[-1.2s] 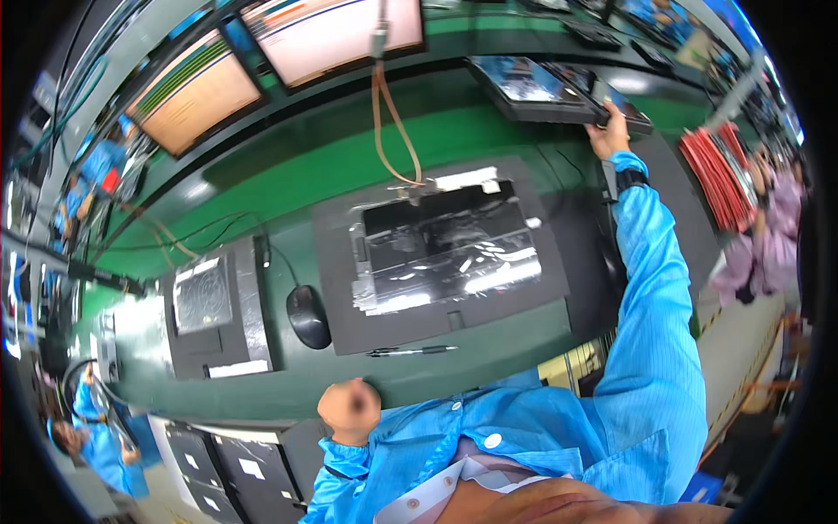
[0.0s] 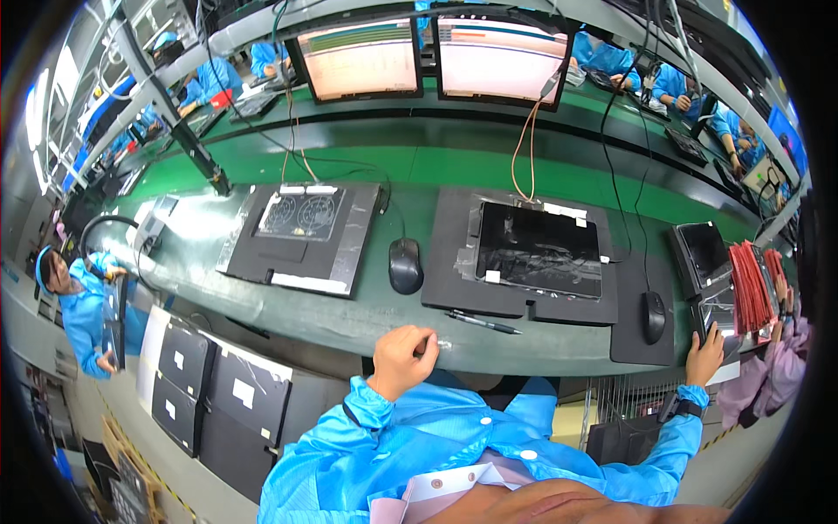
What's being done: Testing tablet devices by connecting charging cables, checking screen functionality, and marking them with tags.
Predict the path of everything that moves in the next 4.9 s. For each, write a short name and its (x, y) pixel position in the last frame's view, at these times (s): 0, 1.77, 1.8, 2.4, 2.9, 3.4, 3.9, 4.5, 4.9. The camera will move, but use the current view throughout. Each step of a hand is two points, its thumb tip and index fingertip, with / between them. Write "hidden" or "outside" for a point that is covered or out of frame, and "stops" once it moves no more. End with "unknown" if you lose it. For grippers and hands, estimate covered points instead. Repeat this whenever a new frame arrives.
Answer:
black tablet in protective film: (715, 318) (292, 267) (291, 268) (290, 268) (291, 267) (285, 266) (287, 267) (293, 264) (296, 228)
black charging cable: (385, 200) (385, 200) (385, 200) (385, 200) (386, 201) (343, 263) (338, 263) (354, 243) (357, 239)
left hand: (432, 338)/(432, 338) (293, 292)/(298, 273) (292, 293)/(297, 274) (289, 291)/(295, 275) (292, 291)/(301, 272) (284, 293)/(289, 277) (287, 291)/(293, 275) (300, 279)/(309, 266) (303, 232)/(316, 223)
right hand: (700, 336)/(717, 323) (386, 272)/(401, 240) (385, 272)/(400, 241) (385, 265)/(399, 234) (397, 212)/(388, 204) (351, 270)/(348, 257) (343, 267)/(342, 259) (351, 262)/(352, 244) (333, 265)/(323, 242)

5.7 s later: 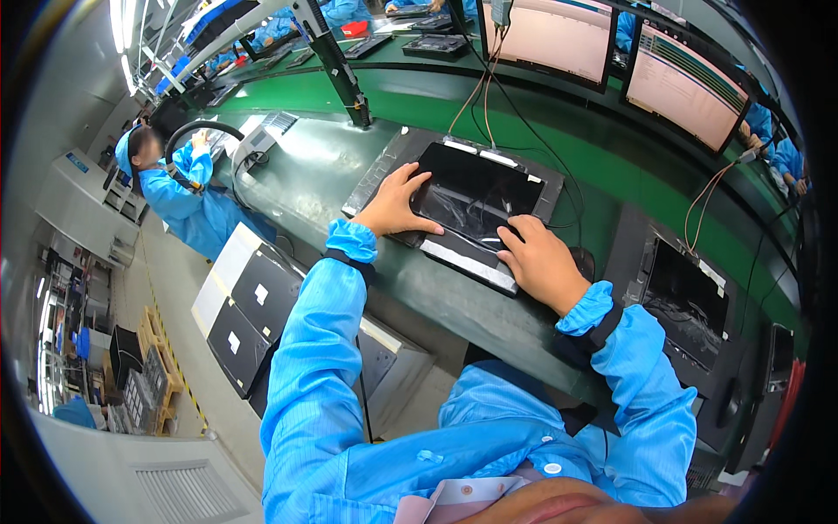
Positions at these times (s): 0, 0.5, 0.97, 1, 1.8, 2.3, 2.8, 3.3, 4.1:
left hand: (436, 230)/(427, 172) (437, 229)/(419, 184) (539, 321)/(542, 317) (544, 325)/(547, 320) (613, 386)/(625, 374) (613, 392)/(620, 386) (628, 387)/(626, 381) (622, 386)/(621, 380) (619, 379)/(621, 375)
right hand: (505, 256)/(506, 233) (512, 348)/(511, 312) (616, 394)/(620, 387) (621, 394)/(624, 388) (626, 396)/(642, 370) (622, 396)/(630, 376) (634, 389)/(634, 369) (628, 390)/(630, 372) (714, 366)/(723, 351)

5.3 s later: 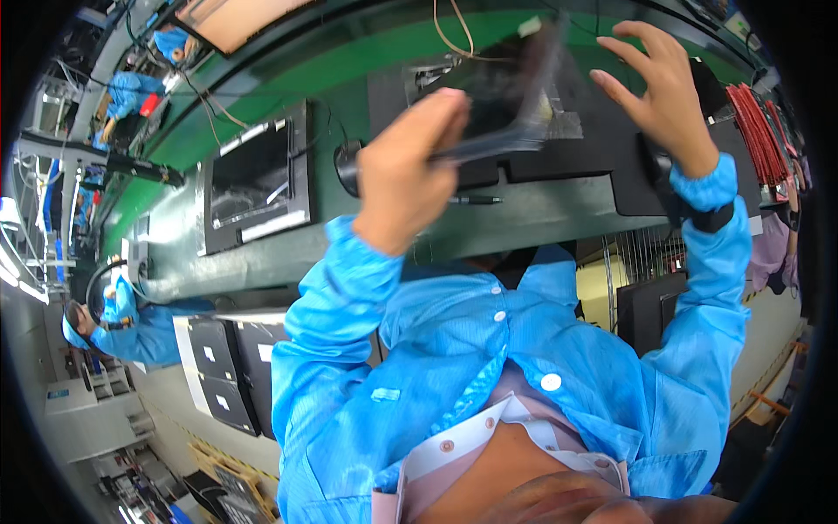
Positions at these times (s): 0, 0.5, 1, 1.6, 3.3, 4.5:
black tablet in protective film: (504, 92) (370, 255) (404, 236) (373, 253) (274, 418) hidden
black pen: (471, 200) (468, 203) (473, 266) (518, 223) (483, 198) (485, 193)
left hand: (442, 143)/(445, 106) (360, 290)/(360, 264) (399, 255)/(405, 234) (372, 267)/(376, 242) (311, 370)/(277, 371) (404, 304)/(407, 297)
right hand: (608, 62)/(615, 38) (488, 209)/(488, 196) (439, 270)/(432, 260) (501, 218)/(499, 182) (508, 195)/(513, 174) (535, 224)/(538, 201)

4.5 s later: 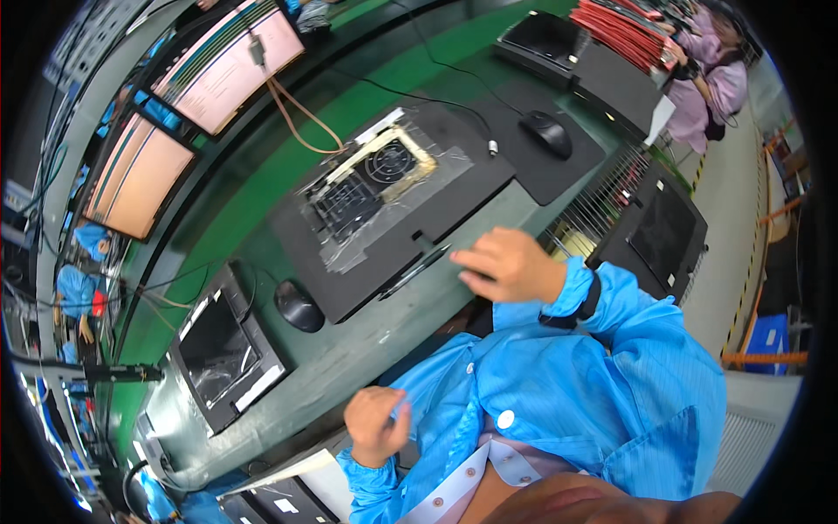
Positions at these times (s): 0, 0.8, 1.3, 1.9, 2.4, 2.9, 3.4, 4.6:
black tablet in protective film: (543, 37) (543, 37) (542, 39) (543, 18) (561, 32) (347, 373) (314, 339) (315, 332)
black charging cable: (492, 147) (492, 147) (492, 147) (492, 147) (492, 147) (492, 147) (492, 147) (477, 158)
left hand: (402, 402)/(400, 395) (410, 313)/(405, 305) (412, 314)/(408, 307) (413, 310)/(412, 308) (420, 343)/(463, 293) (346, 426)/(340, 371) (328, 379)/(313, 345) (332, 366)/(318, 337)
right hand: (473, 269)/(463, 250) (547, 72)/(557, 51) (546, 73)/(549, 56) (562, 33)/(568, 26) (654, 89)/(649, 57) (483, 249)/(478, 221) (535, 144)/(535, 115) (492, 161)/(474, 151)

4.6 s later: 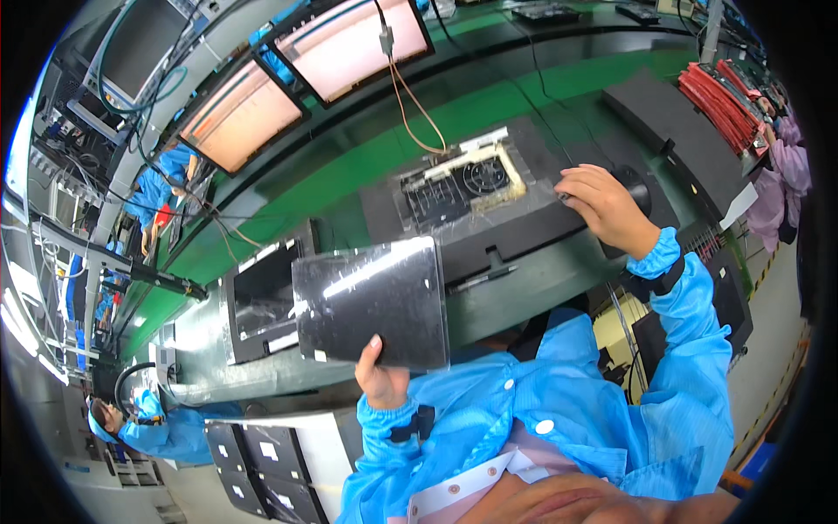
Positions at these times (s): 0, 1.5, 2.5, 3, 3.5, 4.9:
black tablet in protective film: (372, 304) (379, 305) (480, 192) stops
black charging cable: (563, 195) (463, 281) (548, 164) stops
left hand: (376, 338)/(373, 309) (399, 330)/(392, 311) (458, 262)/(411, 202) (453, 258)/(423, 210) (443, 267)/(420, 223) (469, 320)/(470, 317)
right hand: (575, 202)/(562, 188) (497, 282)/(494, 270) (549, 173)/(535, 171) (551, 225)/(547, 188) (615, 194)/(616, 163) (703, 212)/(721, 198)

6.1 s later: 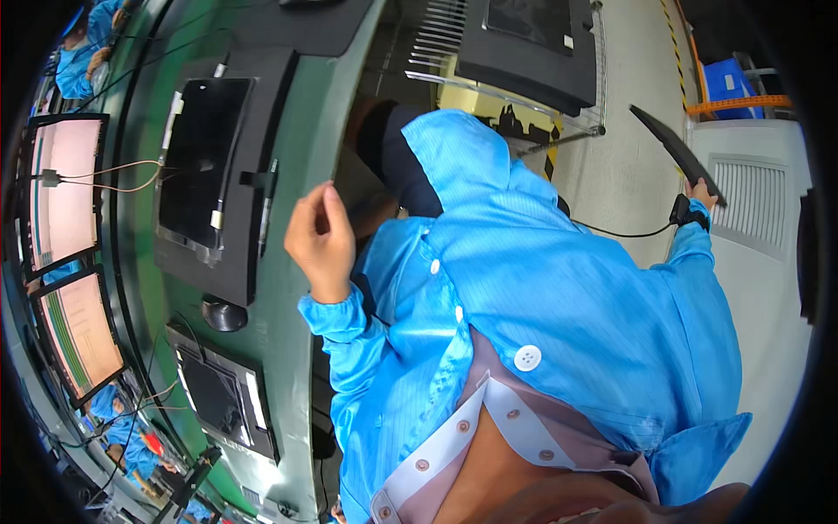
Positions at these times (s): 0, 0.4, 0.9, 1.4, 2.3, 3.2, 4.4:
black tablet in protective film: (428, 489) (428, 489) (428, 489) (428, 489) (429, 493) (412, 519) (412, 519)
black tablet in protective film: (374, 473) (374, 473) (374, 473) (374, 473) (371, 476) (367, 496) (367, 496)
black foam tray: (674, 151) (618, 104) hidden hidden hidden hidden hidden
black foam tray: hidden hidden outside outside hidden (419, 456) (386, 489)
black foam tray: (401, 483) (401, 483) (401, 483) (401, 483) (399, 486) (391, 509) (391, 509)
left hand: (329, 192)/(327, 188) (311, 190)/(310, 187) (316, 190)/(316, 189) (330, 184)/(325, 183) (407, 440)/(408, 464) (443, 477)/(438, 471) (322, 419)/(299, 432)
right hand: (702, 177)/(701, 181) (637, 137)/(633, 135) (588, 143)/(593, 140) outside outside (360, 384)/(360, 375) (253, 366)/(239, 362)

